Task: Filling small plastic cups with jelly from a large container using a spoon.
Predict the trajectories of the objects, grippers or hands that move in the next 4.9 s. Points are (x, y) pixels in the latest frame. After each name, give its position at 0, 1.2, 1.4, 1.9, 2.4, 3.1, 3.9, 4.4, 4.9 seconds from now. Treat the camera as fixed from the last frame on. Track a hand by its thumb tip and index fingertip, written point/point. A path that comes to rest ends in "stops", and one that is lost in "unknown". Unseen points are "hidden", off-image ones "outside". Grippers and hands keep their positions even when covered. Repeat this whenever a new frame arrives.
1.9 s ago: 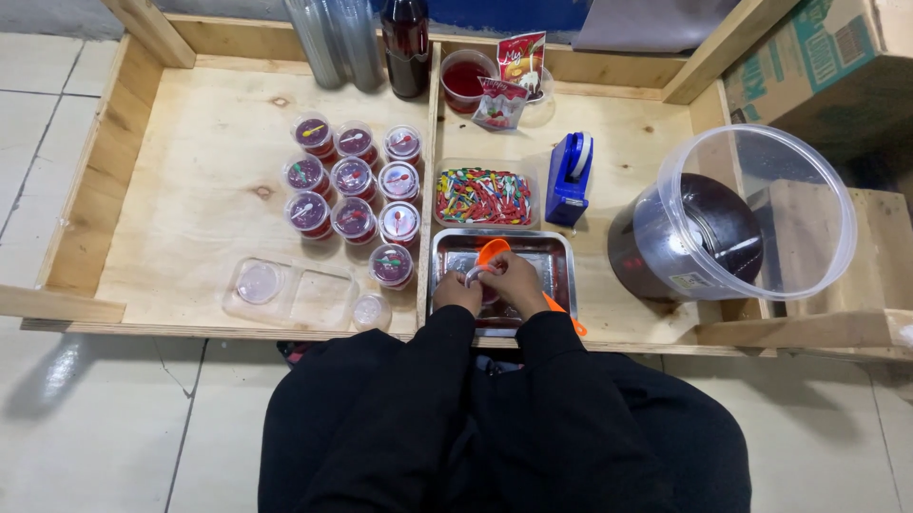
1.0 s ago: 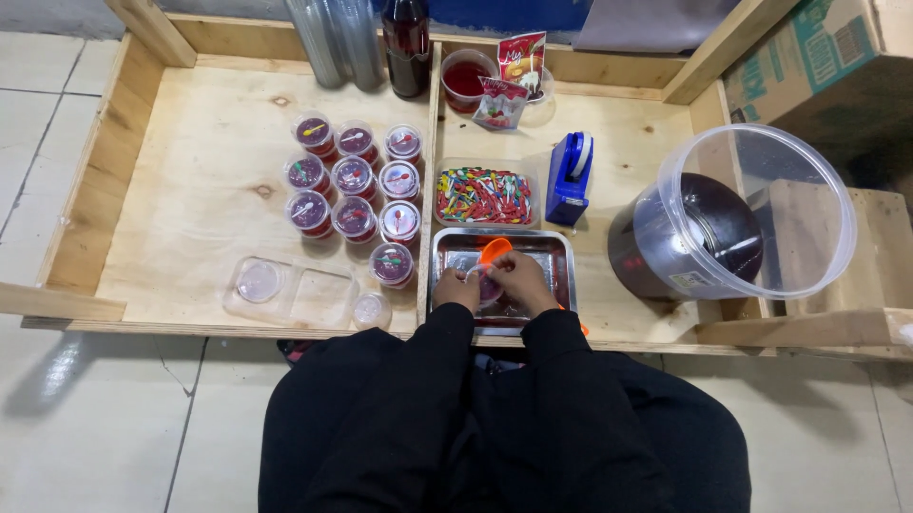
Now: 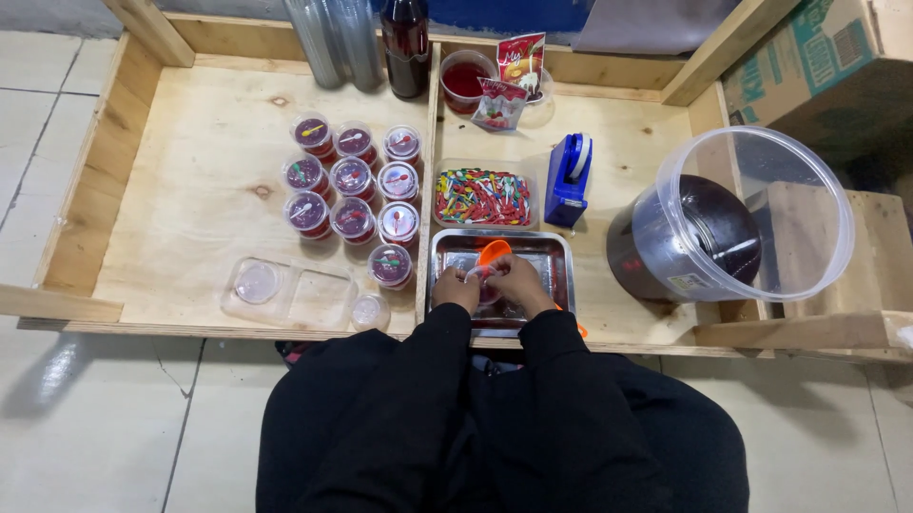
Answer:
right hand: (484, 281)/(492, 272) (483, 278)/(493, 278) (484, 275)/(494, 277) (485, 272)/(495, 275) (482, 272)/(493, 276) (499, 266)/(502, 281) (480, 272)/(494, 278) (500, 263)/(496, 272) (491, 284)/(492, 276)

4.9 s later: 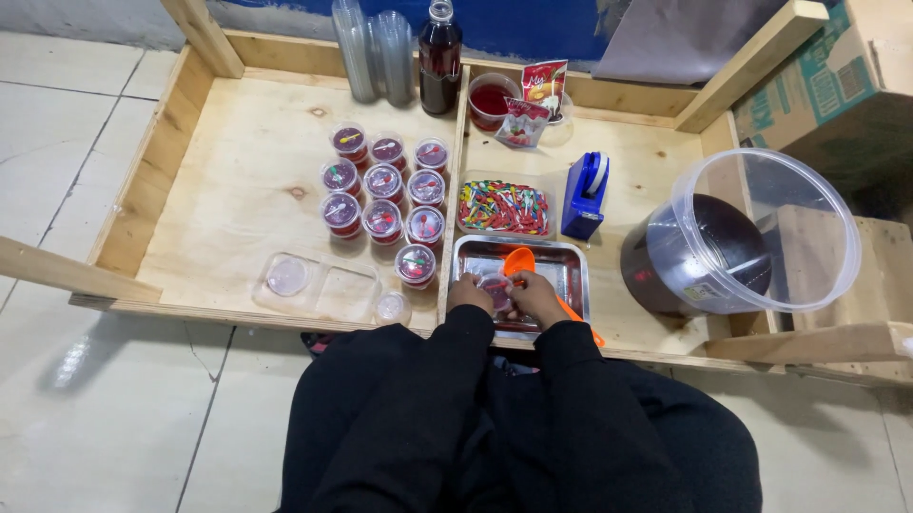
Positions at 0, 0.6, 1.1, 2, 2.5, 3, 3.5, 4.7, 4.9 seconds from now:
small lidded cup of red jelly: (496, 294) (485, 282) (414, 264) (380, 255) (375, 254) (365, 260) (361, 265) (372, 267) (379, 267)
left hand: (479, 290)/(479, 284) (464, 278)/(466, 272) (396, 242)/(394, 251) (352, 233)/(367, 252) (345, 234)/(362, 253) (340, 257)/(350, 260) (351, 265)/(356, 266) (356, 272)/(359, 265) (351, 270)/(352, 261)
right hand: (507, 290)/(508, 283) (499, 277)/(498, 272) (429, 254)/(429, 250) (386, 246)/(385, 244) (382, 245)/(382, 244) (368, 253)/(371, 248) (361, 248)/(364, 248) (372, 257)/(367, 254) (378, 250)/(372, 243)

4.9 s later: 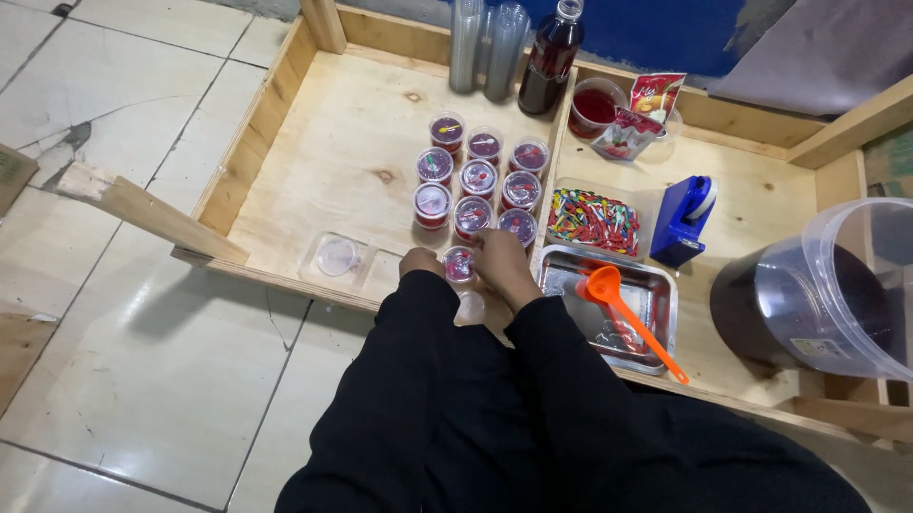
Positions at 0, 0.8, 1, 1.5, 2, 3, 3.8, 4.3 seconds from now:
small clear plastic cup: (469, 306) (462, 302) (462, 302) (464, 303) (501, 281) (629, 282) (608, 260) (621, 278)
orange plastic ladle spoon: (632, 319) (632, 319) (632, 319) (632, 319) (632, 319) (640, 326) (873, 275) outside
left hand: (433, 263)/(433, 254) (444, 272)/(441, 272) (440, 274)/(438, 275) (440, 278)/(438, 280) (466, 267)/(470, 260) (609, 282)/(603, 286) (592, 268)/(587, 271) (607, 279)/(602, 287)
right hand: (479, 252)/(472, 244) (465, 310)/(472, 294) (463, 313)/(472, 294) (461, 310)/(478, 291) (524, 290)/(525, 268) (676, 368)/(679, 348) outside outside

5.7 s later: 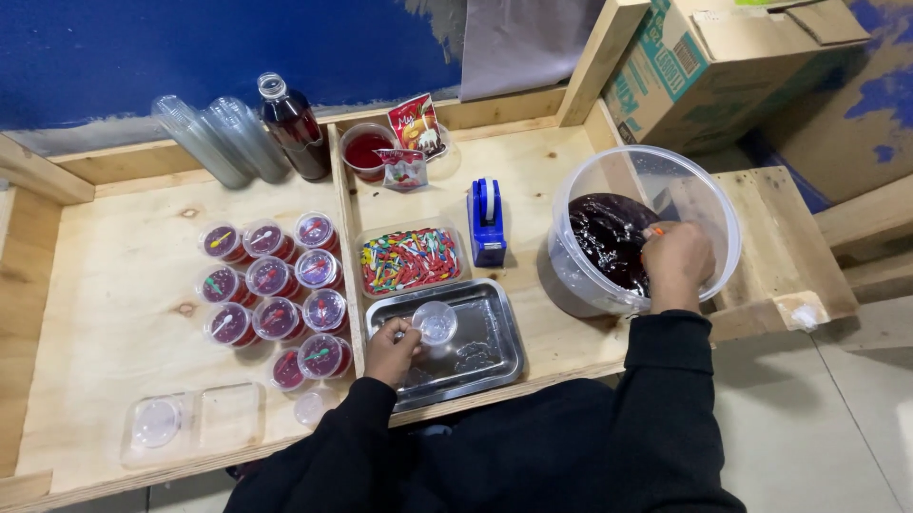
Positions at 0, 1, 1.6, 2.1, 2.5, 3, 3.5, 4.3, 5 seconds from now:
orange plastic ladle spoon: (649, 234) (605, 252) (609, 257) (601, 233) (625, 243) (622, 263) (599, 232) (621, 266) (622, 263)
right hand: (648, 235)/(654, 230) (614, 246)/(614, 242) (614, 250)/(614, 244) (604, 244)/(599, 232) (626, 248)/(627, 242) (625, 249)/(624, 251) (601, 239)/(597, 229) (620, 249)/(635, 258) (641, 243)/(645, 251)

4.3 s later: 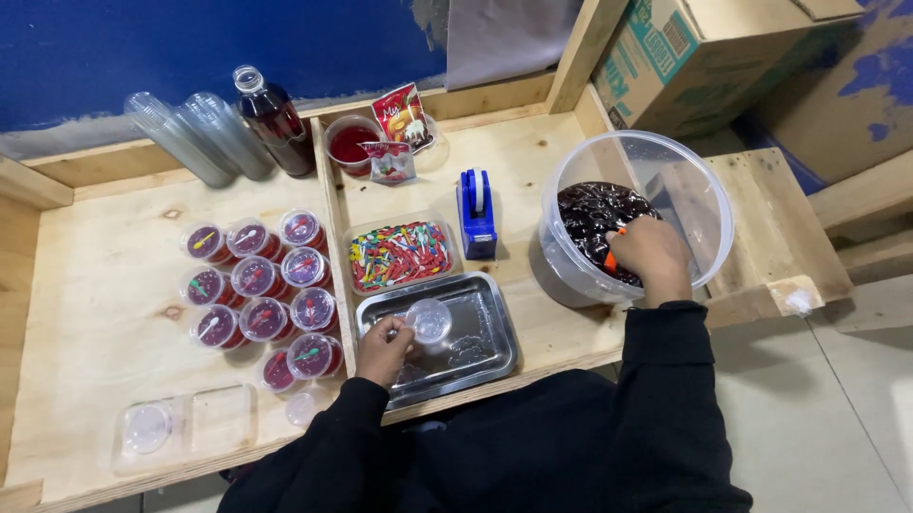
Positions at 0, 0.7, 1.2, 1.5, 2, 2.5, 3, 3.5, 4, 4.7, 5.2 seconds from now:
small clear plastic cup: (428, 321) (428, 322) (430, 322) (429, 321) (431, 322) (432, 321) (430, 322) (430, 320) (424, 323) (414, 316) (396, 298)
orange plastic ladle spoon: (613, 255) (615, 252) (612, 227) (592, 233) (629, 256) (613, 230) (609, 234) (650, 213) (685, 216) (590, 240) (455, 276)
left hand: (410, 338)/(410, 341) (409, 338)/(409, 342) (412, 338)/(411, 342) (411, 337)/(412, 340) (414, 336)/(414, 338) (415, 336)/(415, 339) (415, 338)/(415, 339) (411, 335)/(411, 339) (405, 338)/(404, 344) (396, 331)/(393, 338) (382, 314)/(380, 318)
right hand: (612, 238)/(628, 247) (634, 231)/(638, 240) (616, 234)/(617, 229) (605, 235)/(602, 233) (647, 228)/(660, 236) (618, 236)/(617, 229) (648, 207)/(634, 211) (706, 202)/(688, 205) (757, 223)/(735, 222) (685, 242)/(663, 240) (521, 272)/(504, 268)

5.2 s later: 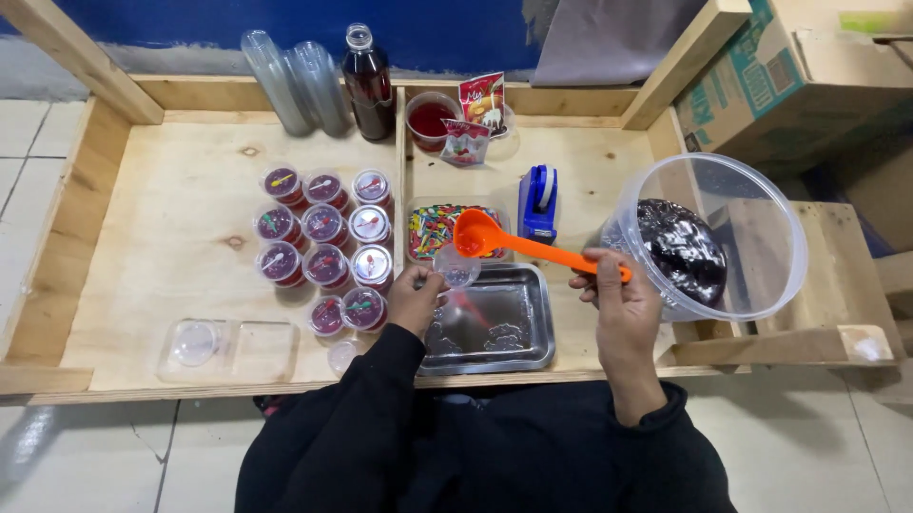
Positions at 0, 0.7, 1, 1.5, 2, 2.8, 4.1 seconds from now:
small clear plastic cup: (456, 266) (457, 269) (479, 293) (502, 339) (489, 310) (449, 260) (491, 318)
orange plastic ladle spoon: (539, 249) (549, 244) (713, 212) (711, 244) (730, 247) (633, 238) (733, 229)
left hand: (440, 278)/(438, 282) (443, 283)/(434, 278) (459, 297)/(455, 291) (481, 333)/(483, 323) (466, 311)/(468, 299) (431, 269)/(426, 259) (469, 313)/(474, 303)
right hand: (607, 256)/(588, 251) (642, 249)/(616, 246) (816, 249)/(790, 239) (751, 253)/(750, 249) (790, 256)/(777, 255) (734, 250)/(719, 247) (827, 253)/(806, 251)

